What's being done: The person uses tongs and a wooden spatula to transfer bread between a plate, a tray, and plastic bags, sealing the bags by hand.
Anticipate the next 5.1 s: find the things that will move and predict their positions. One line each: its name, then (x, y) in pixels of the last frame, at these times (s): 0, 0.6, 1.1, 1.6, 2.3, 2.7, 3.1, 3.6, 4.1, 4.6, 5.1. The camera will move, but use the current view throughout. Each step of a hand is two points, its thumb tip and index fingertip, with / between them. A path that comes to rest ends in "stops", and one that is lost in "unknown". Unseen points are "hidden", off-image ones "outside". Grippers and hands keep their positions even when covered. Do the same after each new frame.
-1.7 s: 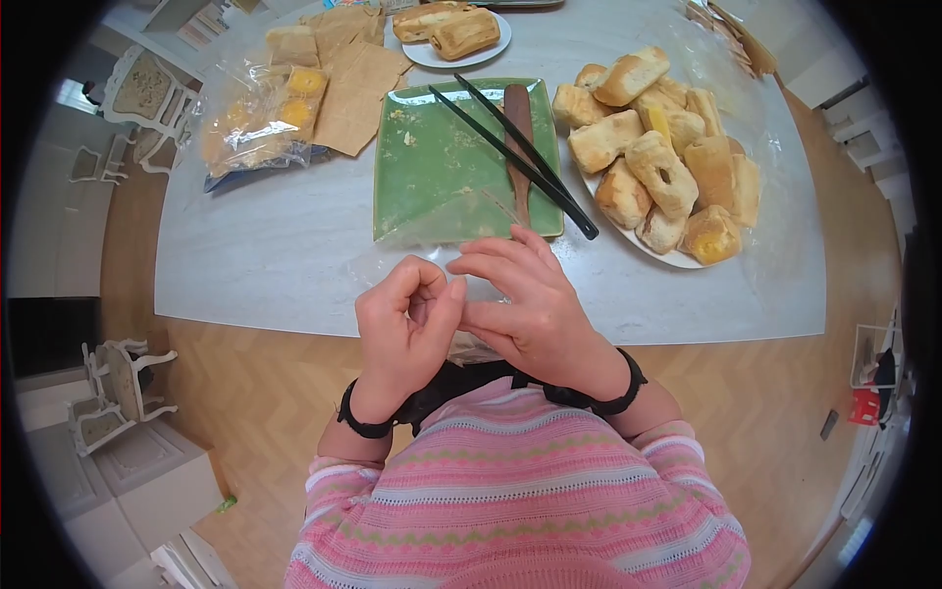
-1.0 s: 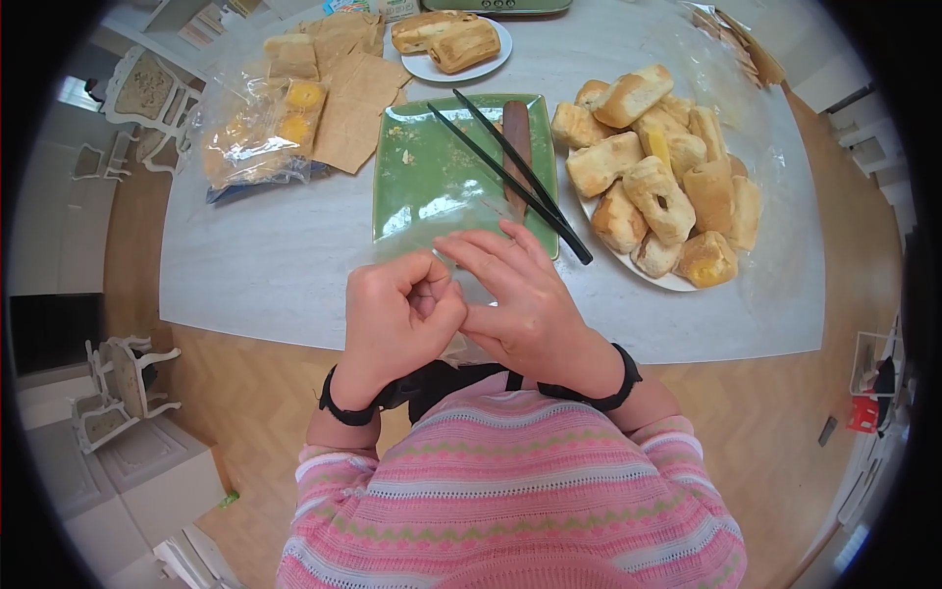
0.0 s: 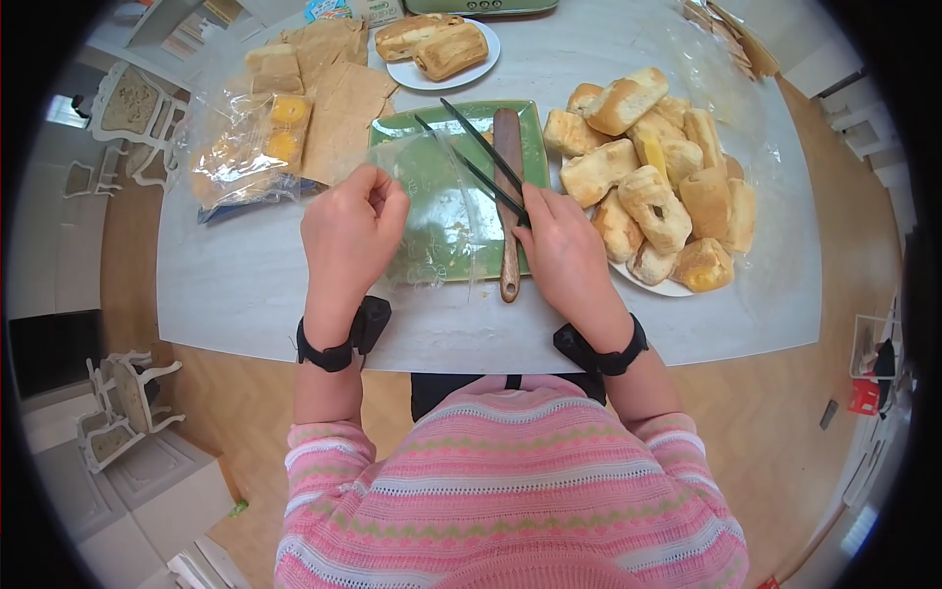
clear plastic zip bag: (431, 211) (436, 197) (454, 203) (463, 225) (467, 227) (466, 224) (467, 227) (468, 227) (453, 239) (420, 220) (419, 230)
black tongs: (493, 169) (565, 179) (761, 311) (738, 345) (734, 328) (735, 333) (733, 336) (743, 328) (588, 239) (530, 246) (526, 242)
bread roll with yellow filling: (702, 265) (702, 265) (702, 265) (702, 265) (702, 265) (701, 266) (700, 268) (720, 245) (505, 181) (472, 189) (441, 198)
left hand: (394, 189)/(386, 199) (400, 173)/(389, 180) (428, 161)/(416, 169) (437, 166)/(423, 175) (445, 173)/(431, 181) (445, 175)/(431, 182) (445, 178)/(431, 183) (449, 179)/(436, 184) (443, 192)/(438, 202) (454, 195)/(446, 199) (452, 207)/(446, 208)
right hand: (524, 233)/(528, 188) (599, 270)/(602, 228) (747, 372)/(752, 341) (738, 404)/(747, 381) (744, 381)/(748, 360) (745, 382)/(750, 361) (745, 381)/(744, 363) (742, 389)/(737, 362) (637, 312)/(639, 284) (580, 291)/(583, 263) (576, 294)/(582, 258)

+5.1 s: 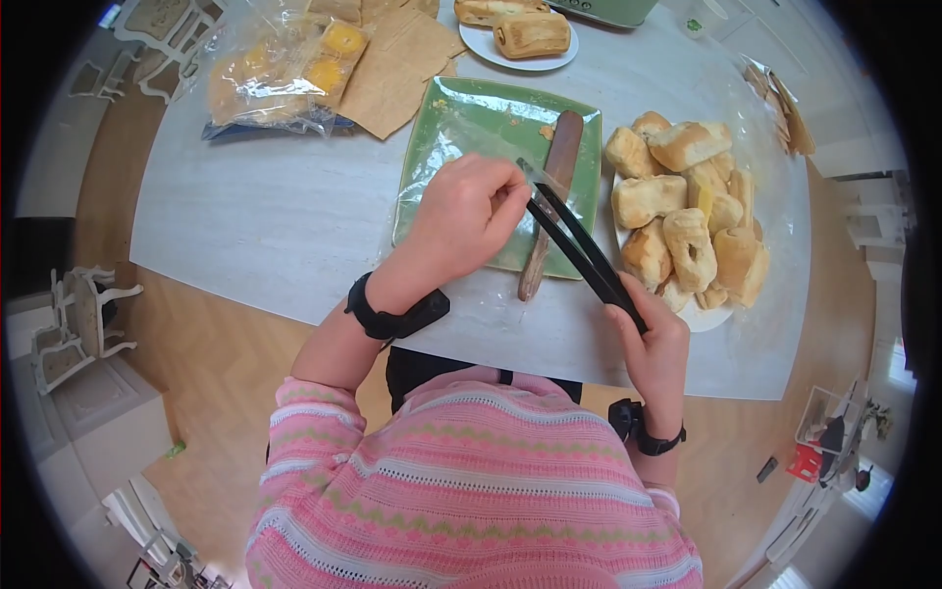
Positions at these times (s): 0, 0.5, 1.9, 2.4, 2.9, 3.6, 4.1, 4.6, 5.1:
clear plastic zip bag: (478, 206) (474, 194) (515, 197) (510, 188) (539, 189) (552, 190) stops
black tongs: (577, 247) (563, 273) (541, 256) (532, 245) (562, 249) (746, 369) (721, 374) (721, 362) (735, 363)
bread roll with yellow filling: (493, 177) (458, 177) (487, 157) (484, 149) (514, 145) (504, 140) stops
left hand: (522, 193)/(513, 191) (537, 212)/(526, 211) (522, 278)/(504, 205) (479, 252)/(488, 223) (496, 248)/(502, 217) (507, 242)/(513, 208) (513, 244)/(513, 210) unknown
right hand: (612, 310)/(624, 278) (604, 325)/(611, 290) (589, 309)/(594, 278) (582, 305)/(589, 274) (603, 312)/(613, 280) (739, 410)/(739, 393) (718, 408)/(711, 395) (716, 396)/(716, 383) (723, 406)/(719, 388)

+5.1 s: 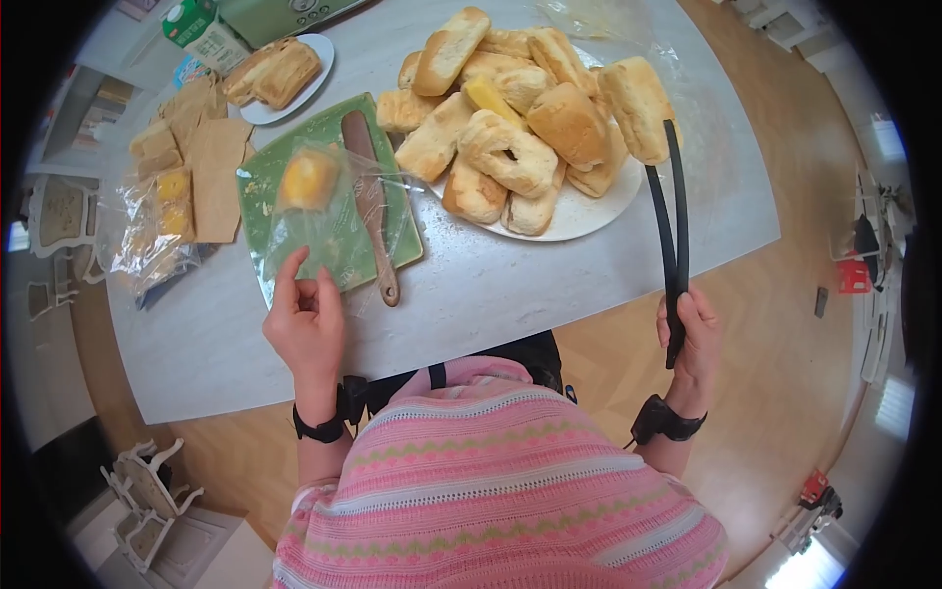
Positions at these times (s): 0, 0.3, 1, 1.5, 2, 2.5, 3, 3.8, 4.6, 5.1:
clear plastic zip bag: (324, 209) (315, 213) (289, 242) (281, 250) (289, 231) (302, 225) (310, 226) stops
black tongs: (673, 236) (585, 268) (405, 274) (423, 259) (398, 271) (640, 244) (621, 257) (613, 245) (594, 233) (587, 232)
bread roll with yellow filling: (309, 180) (292, 188) (264, 219) (253, 229) (256, 214) (274, 205) (281, 204) stops
pale rectangular bread roll: (640, 109) (494, 170) (308, 245) (296, 256) (276, 255) (282, 252) stops
left hand: (320, 274)/(304, 248) (313, 270)/(300, 252) (332, 280)/(324, 266) (320, 282)/(308, 271) stops
right hand: (681, 294)/(670, 273) (619, 331)/(601, 305) (461, 308)/(455, 288) (485, 300)/(486, 264) (463, 301)/(459, 269) (672, 305)/(656, 284) (655, 314)/(644, 291) (649, 309)/(647, 279) (630, 300)/(632, 270) (625, 299)/(626, 268)

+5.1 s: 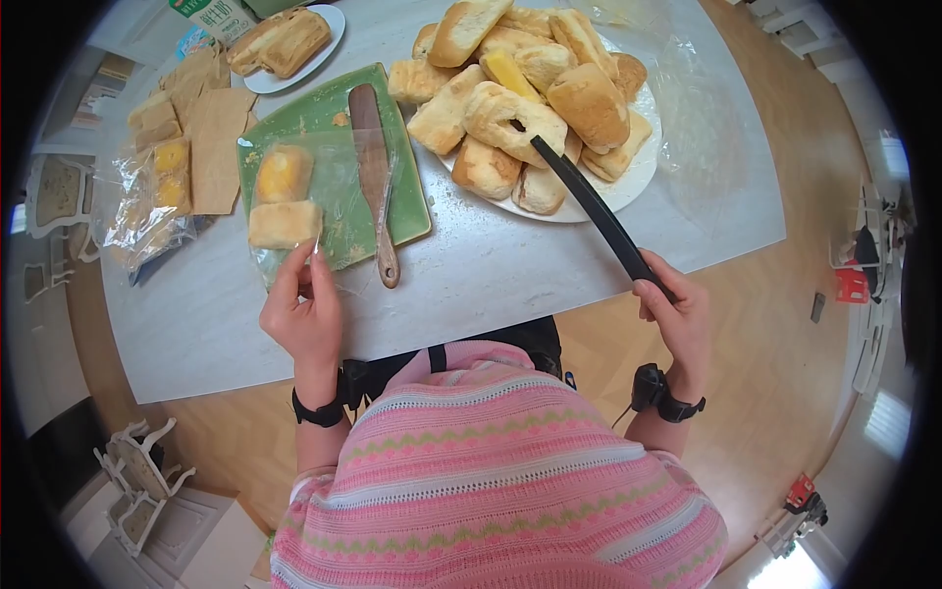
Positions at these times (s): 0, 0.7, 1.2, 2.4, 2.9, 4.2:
clear plastic zip bag: (312, 199) (311, 202) (310, 203) (283, 227) (274, 242) (273, 243)
black tongs: (601, 215) (605, 219) (599, 226) (462, 269) (411, 277) (443, 188)
bread roll with yellow filling: (284, 172) (283, 174) (283, 174) (250, 196) (250, 205) (250, 215)
pale rectangular bread roll: (284, 224) (283, 224) (282, 224) (255, 242) (249, 243) (255, 249)
long bread roll with a hole: (515, 124) (512, 128) (503, 129) (352, 251) (298, 259) (287, 239)
left hand: (315, 254)/(308, 240) (314, 254)/(308, 241) (315, 252)/(309, 242) (302, 260)/(292, 251) (311, 279)/(299, 266) (219, 256)/(221, 246)
right hand: (637, 285)/(638, 254) (638, 277)/(630, 251) (630, 281)/(618, 257) (533, 309)/(518, 285) (478, 299)/(467, 267) (495, 265)/(487, 211)

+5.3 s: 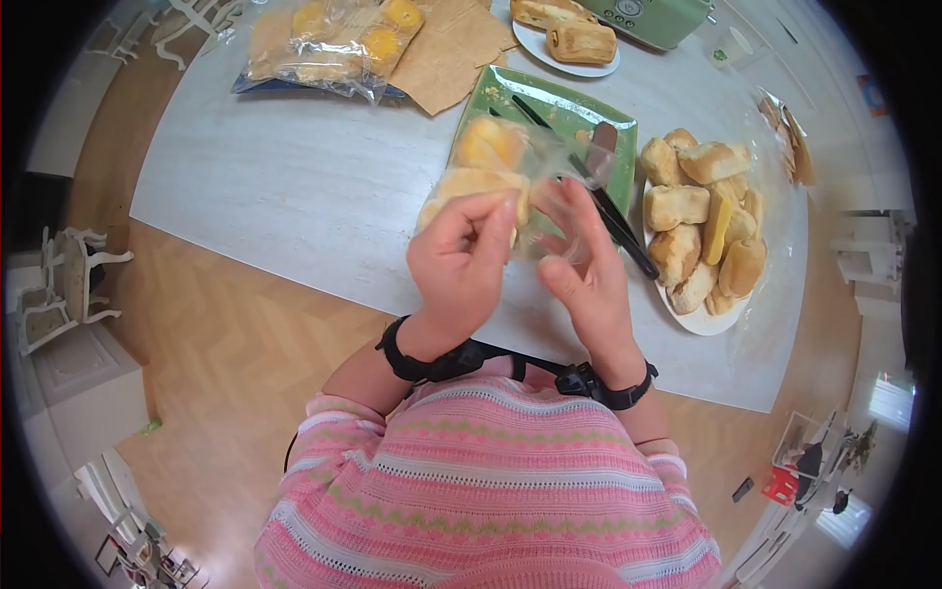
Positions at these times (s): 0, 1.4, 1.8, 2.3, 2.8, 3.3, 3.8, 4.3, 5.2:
clear plastic zip bag: (508, 184) (474, 233) (509, 240) (496, 200) (501, 186) (500, 210) (486, 222) (479, 234) (473, 271)
bread roll with yellow filling: (490, 144) (440, 184) (458, 225) (426, 218) (433, 220) (442, 244) (429, 247) (423, 250) (426, 260)
pale rectangular bread roll: (483, 187) (471, 236) (499, 257) (491, 230) (496, 222) (495, 235) (485, 246) (476, 251) (479, 276)
long bread roll with a hole: (449, 216) (483, 283) (520, 297) (535, 256) (537, 236) (536, 242) (525, 253) (516, 263) (526, 271)
left hand: (499, 206)/(504, 195) (422, 196)/(410, 135) (473, 202)/(498, 185) (394, 150)/(428, 161) (385, 155)/(418, 159) (426, 179)/(436, 164) (416, 184)/(429, 171) (392, 187)/(394, 188) (456, 271)/(418, 294)
right hand: (533, 264)/(570, 179) (559, 214)/(548, 176) (570, 206)/(552, 172) (650, 218)/(614, 161) (608, 197)/(606, 192) (603, 193)/(603, 190) (580, 209)/(579, 203) (591, 243)/(574, 228) (498, 282)/(503, 259)

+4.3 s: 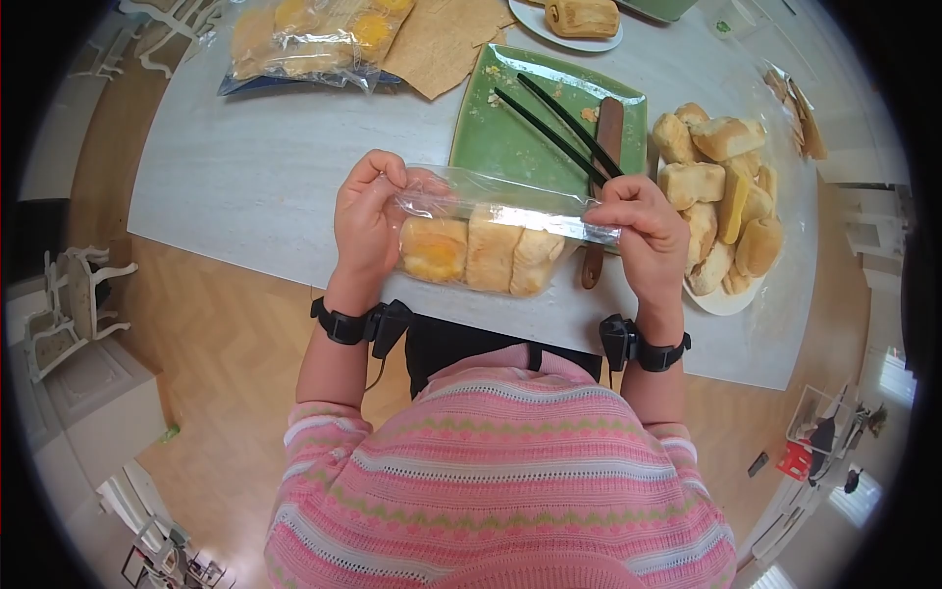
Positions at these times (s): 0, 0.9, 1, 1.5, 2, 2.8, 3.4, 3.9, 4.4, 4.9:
clear plastic zip bag: (493, 228) (488, 276) (493, 276) (482, 264) (480, 231) outside outside outside outside outside
bread roll with yellow filling: (433, 249) (434, 262) (435, 263) (436, 272) (421, 245) outside outside stops
pale rectangular bread roll: (492, 247) (494, 282) (500, 277) (496, 274) (483, 240) outside outside stops
long bread roll with a hole: (536, 259) (539, 272) (540, 273) (542, 282) (532, 248) outside outside stops
left hand: (394, 180)/(397, 181) (470, 268)/(431, 296) (468, 268)/(427, 294) (421, 237)/(399, 214) (401, 199)/(417, 205) outside outside outside (554, 53)/(573, 29) (541, 239)/(563, 212)
right hand: (609, 229)/(591, 214) (516, 278)/(521, 254) (527, 281)/(536, 266) (566, 250)/(571, 247) (610, 236)/(612, 228) (607, 297)/(606, 295) (610, 292)/(605, 293) (611, 288)/(605, 293) (611, 293)/(607, 294) (729, 334)/(715, 337)

